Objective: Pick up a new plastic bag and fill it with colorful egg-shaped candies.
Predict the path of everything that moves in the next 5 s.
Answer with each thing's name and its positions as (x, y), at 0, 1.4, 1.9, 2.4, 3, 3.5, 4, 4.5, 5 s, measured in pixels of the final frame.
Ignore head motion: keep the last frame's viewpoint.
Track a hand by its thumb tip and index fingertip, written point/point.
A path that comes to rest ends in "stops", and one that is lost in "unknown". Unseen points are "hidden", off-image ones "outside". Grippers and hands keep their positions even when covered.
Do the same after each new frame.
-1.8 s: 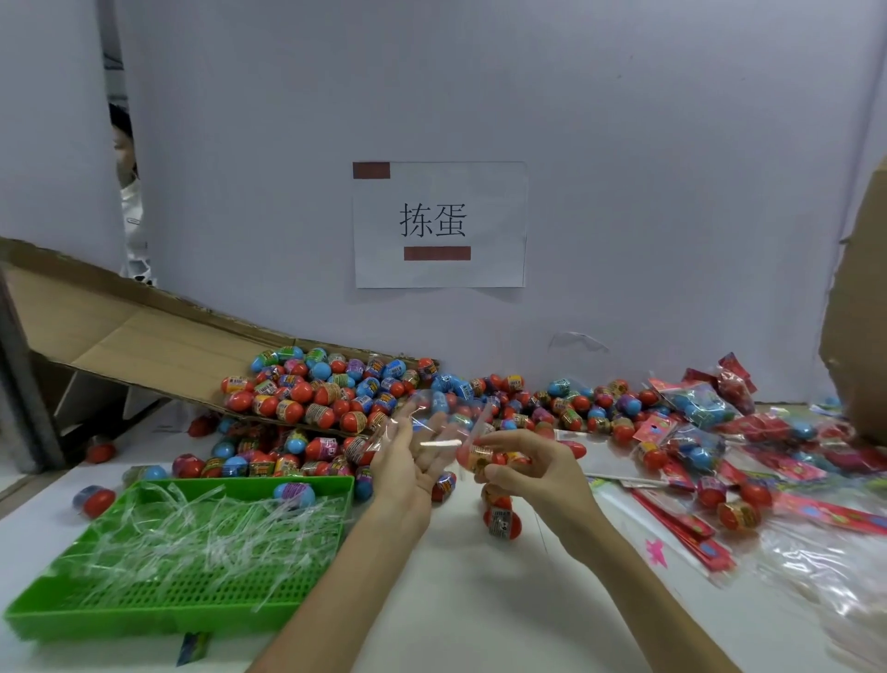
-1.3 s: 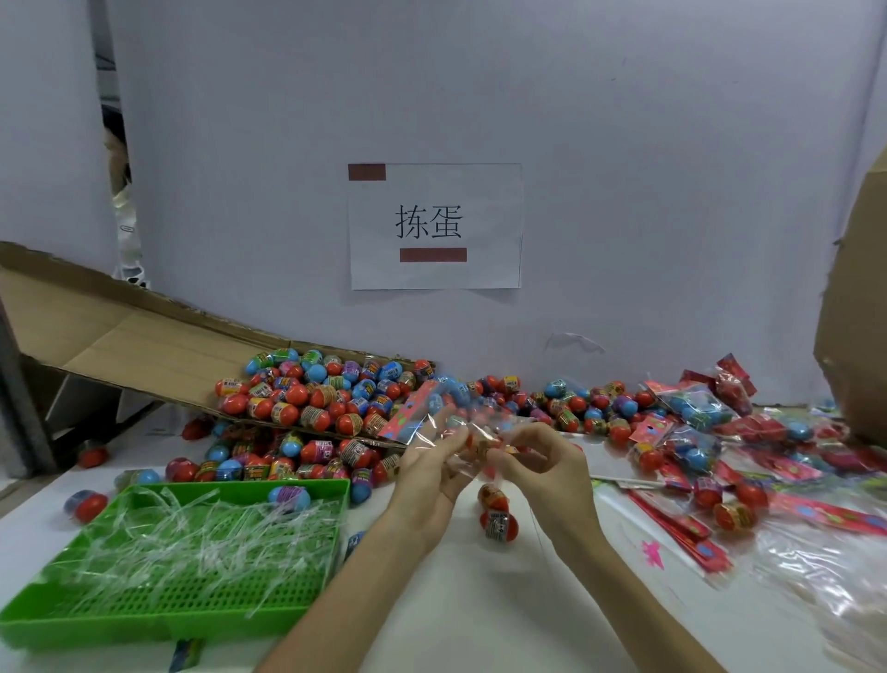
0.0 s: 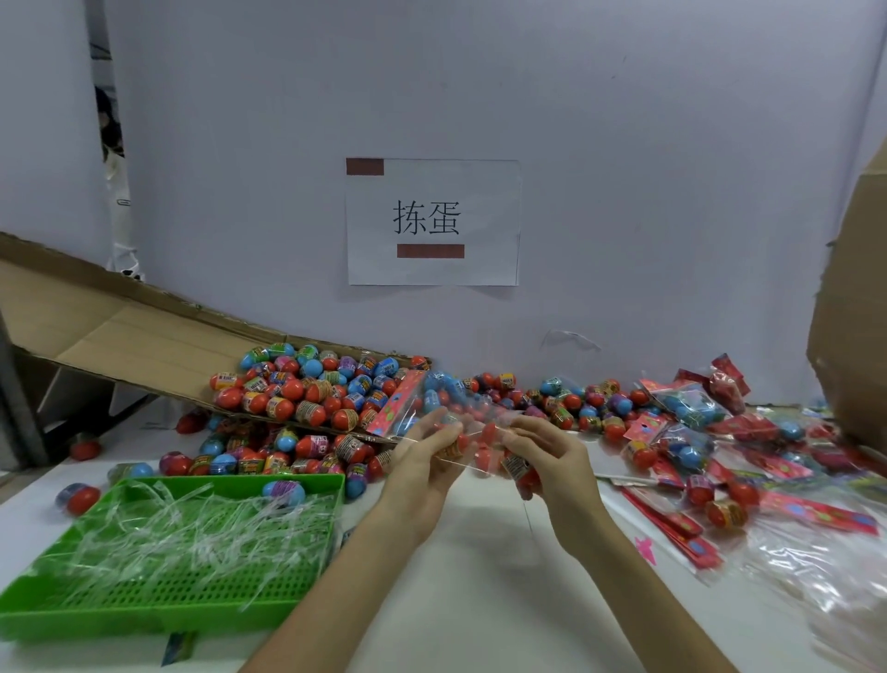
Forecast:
clear plastic bag with red header: (437, 416) (441, 419) (455, 428) (439, 429) (434, 423) (426, 418) (440, 419) (437, 420) (434, 425)
red egg candy with gold label: (452, 447) (436, 438) (459, 446) (455, 447) (447, 446) (438, 444) (452, 443) hidden hidden
red egg candy with dark label: (521, 470) (537, 469) (524, 469) (529, 469) (518, 478) (522, 475) (517, 479) (497, 484) (503, 442)
left hand: (462, 427)/(455, 409) (439, 415)/(436, 399) (468, 427)/(463, 415) (461, 425)/(461, 418) (454, 424)/(454, 411) (445, 417)/(439, 401) (462, 423)/(453, 405) (471, 440)/(475, 424) (454, 429)/(462, 422)
right hand: (503, 434)/(500, 421) (519, 439)/(509, 430) (506, 432)/(503, 424) (508, 433)/(506, 427) (496, 437)/(497, 433) (502, 438)/(503, 431) (496, 434)/(499, 432) (485, 445)/(477, 430) (495, 452)/(493, 424)

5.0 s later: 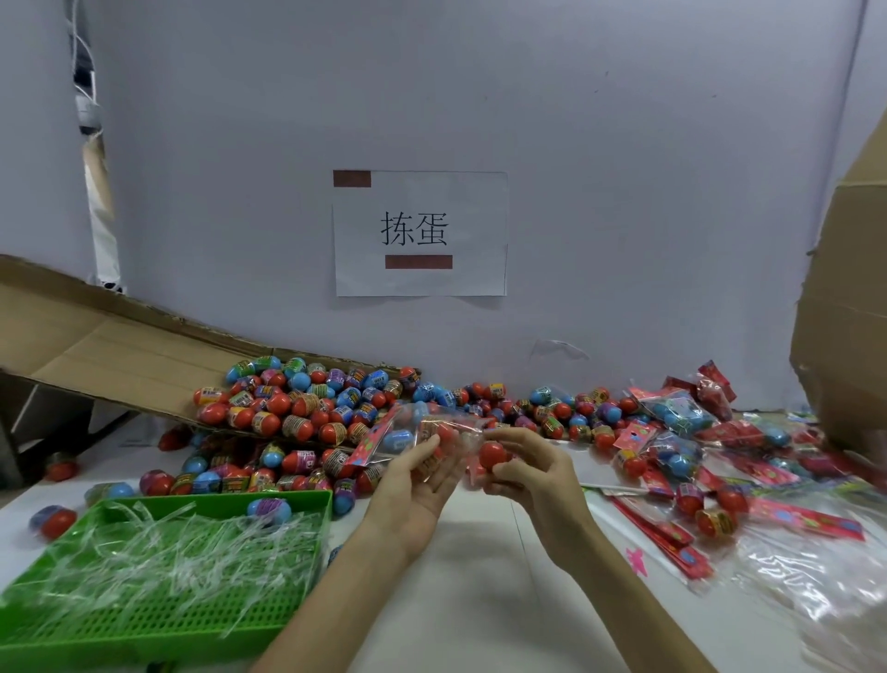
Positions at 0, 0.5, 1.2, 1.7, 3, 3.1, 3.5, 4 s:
clear plastic bag with red header: (423, 438) (425, 438) (424, 434) (404, 446) (437, 439) (445, 443) (444, 442) (469, 460)
red egg candy with dark label: (492, 455) (456, 442) hidden hidden hidden hidden hidden hidden
red egg candy with green label: hidden hidden hidden (526, 463) (469, 453) (474, 451) (477, 452) hidden
left hand: (444, 442)/(452, 435) (446, 440)/(452, 433) (454, 446)/(465, 436) (433, 442)/(435, 436) (467, 449)/(476, 444) (476, 454)/(483, 450) (472, 459)/(480, 455) (482, 446)/(507, 456)
right hand: (485, 465)/(482, 437) (484, 459)/(476, 440) (478, 459)/(464, 463) (505, 459)/(513, 425) (486, 453)/(499, 449) (490, 453)/(518, 439) (481, 466)/(481, 422) (493, 451)/(491, 431)

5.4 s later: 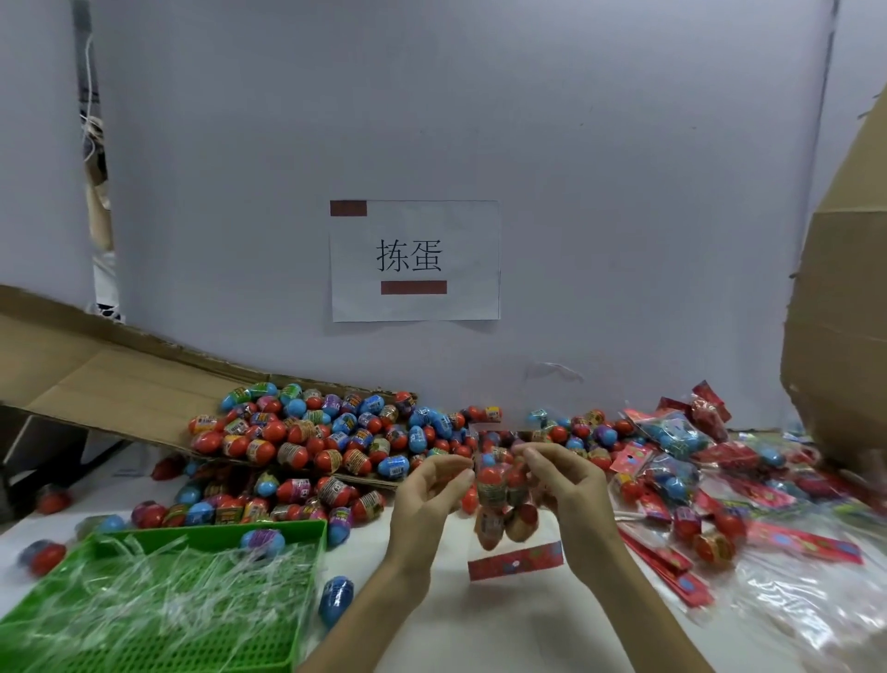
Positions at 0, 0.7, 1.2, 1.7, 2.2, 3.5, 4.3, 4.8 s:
clear plastic bag with red header: (504, 506) (479, 497) (477, 503) (486, 512) (474, 517) (471, 537) (487, 559) (490, 561)
left hand: (478, 471)/(475, 466) (470, 467)/(471, 458) (474, 470)/(474, 462) (475, 465)/(481, 470) (453, 473)/(455, 470) (442, 467)/(456, 464) (480, 483)/(499, 471) (484, 483)/(505, 469)
right hand: (524, 452)/(514, 451) (489, 477)/(490, 436) (477, 470)/(482, 453) (503, 469)/(495, 476) (492, 470)/(483, 463) (494, 490)/(497, 473) (486, 478)/(482, 463) (496, 468)/(492, 468)

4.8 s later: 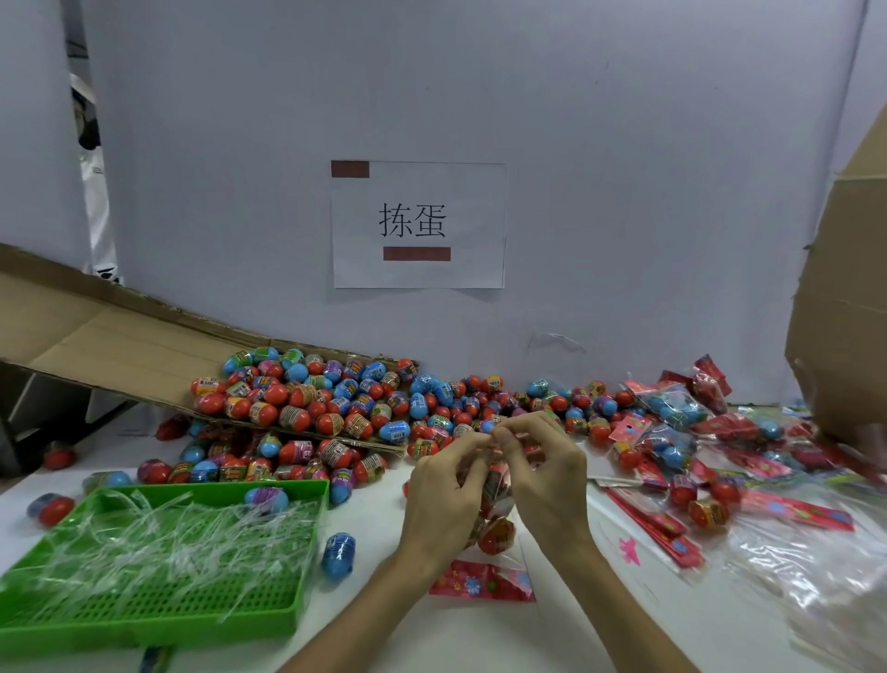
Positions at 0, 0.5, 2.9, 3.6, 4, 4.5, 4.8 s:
clear plastic bag with red header: (489, 520) (488, 520) (446, 492) (460, 492) (453, 485) (473, 483) (469, 478)
left hand: (485, 447)/(506, 434) (486, 447)/(503, 441) (411, 432)/(429, 430) (418, 425)/(429, 417) (424, 424)/(434, 416) (477, 429)/(471, 421) (464, 431)/(459, 423)
right hand: (497, 432)/(493, 432) (512, 421)/(505, 422) (458, 406)/(441, 391) (485, 438)/(473, 437) (462, 445)/(455, 440) (488, 435)/(477, 434) (485, 428)/(472, 420)

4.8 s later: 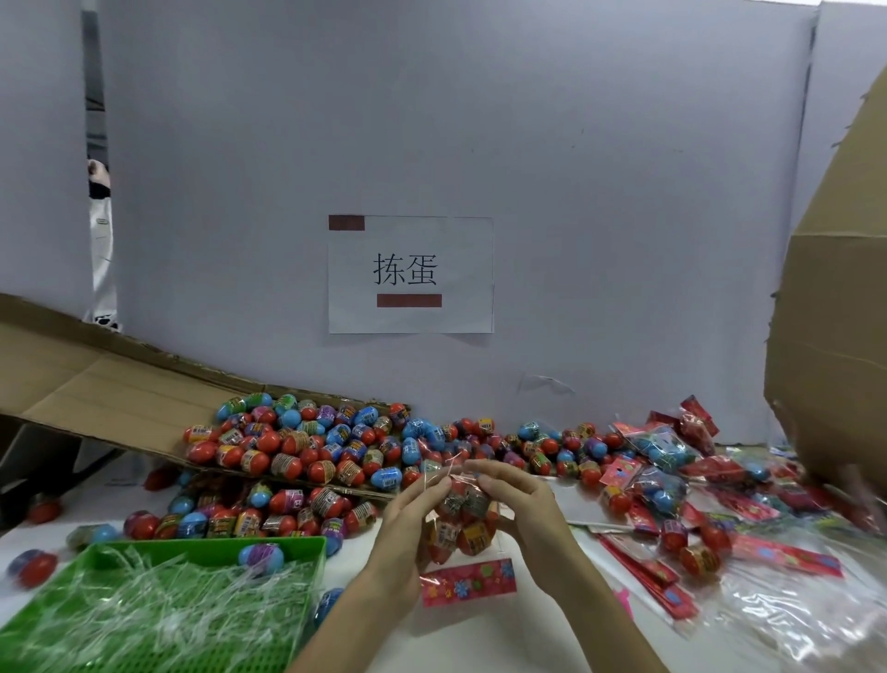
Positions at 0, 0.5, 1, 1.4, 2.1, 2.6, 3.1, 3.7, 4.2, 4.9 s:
clear plastic bag with red header: (460, 527) (475, 507) (465, 515) (467, 515) (468, 520) (468, 522) (466, 527) (470, 523) (471, 522) (478, 521)
left hand: (455, 478)/(451, 469) (442, 469)/(446, 463) (432, 472)/(433, 477) (434, 468)/(454, 465) (439, 469)/(454, 449) (437, 471)/(449, 452) (437, 480)/(438, 491) (433, 482)/(433, 495) (423, 478)/(426, 500) (429, 483)/(427, 504)
right hand: (475, 475)/(462, 467) (496, 467)/(492, 454) (491, 469)/(476, 459) (497, 465)/(479, 448) (491, 469)/(482, 448) (502, 472)/(489, 466) (499, 481)/(496, 489) (496, 485)/(495, 491) (486, 481)/(491, 491) (507, 487)/(509, 494)

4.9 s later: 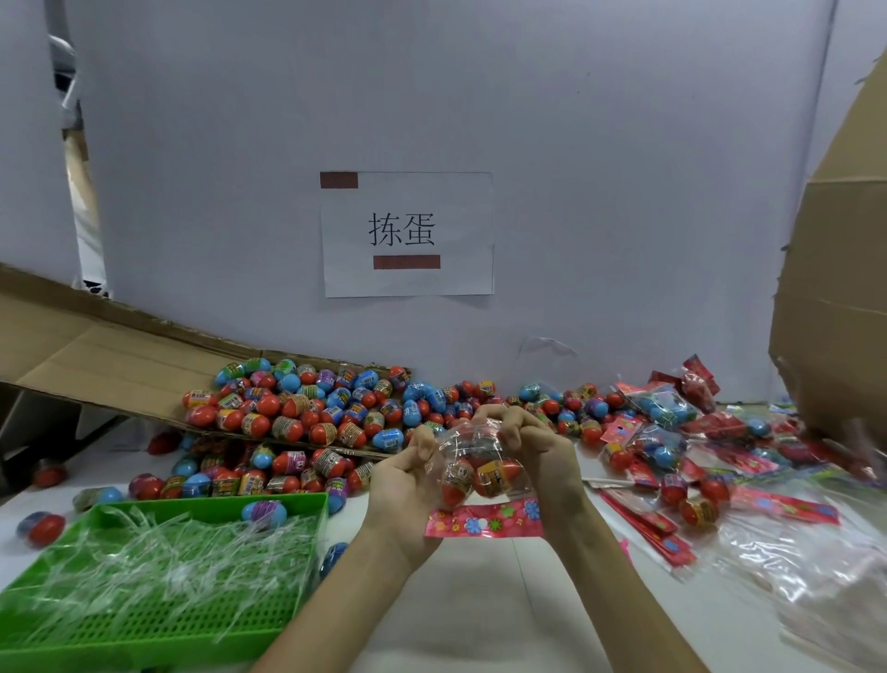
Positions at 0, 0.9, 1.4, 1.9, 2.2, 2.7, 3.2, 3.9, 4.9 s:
clear plastic bag with red header: (480, 476) (469, 453) (473, 450) (478, 456) (483, 465) (472, 467) (463, 464) (530, 508) hidden
left hand: (430, 441)/(428, 461) (443, 432)/(451, 407) (451, 433)/(458, 429) (453, 446)/(458, 436) (466, 448)/(468, 431) (458, 447)/(472, 440) (445, 451)/(463, 450) (415, 450)/(430, 451) (448, 505)/(464, 475)
right hand: (508, 442)/(511, 448) (476, 418)/(459, 429) (496, 415)/(488, 423) (493, 424)/(500, 409) (498, 427)/(500, 419) (491, 442)/(470, 444) (500, 455)/(483, 434) (529, 458)/(525, 454) (546, 474)/(553, 455)

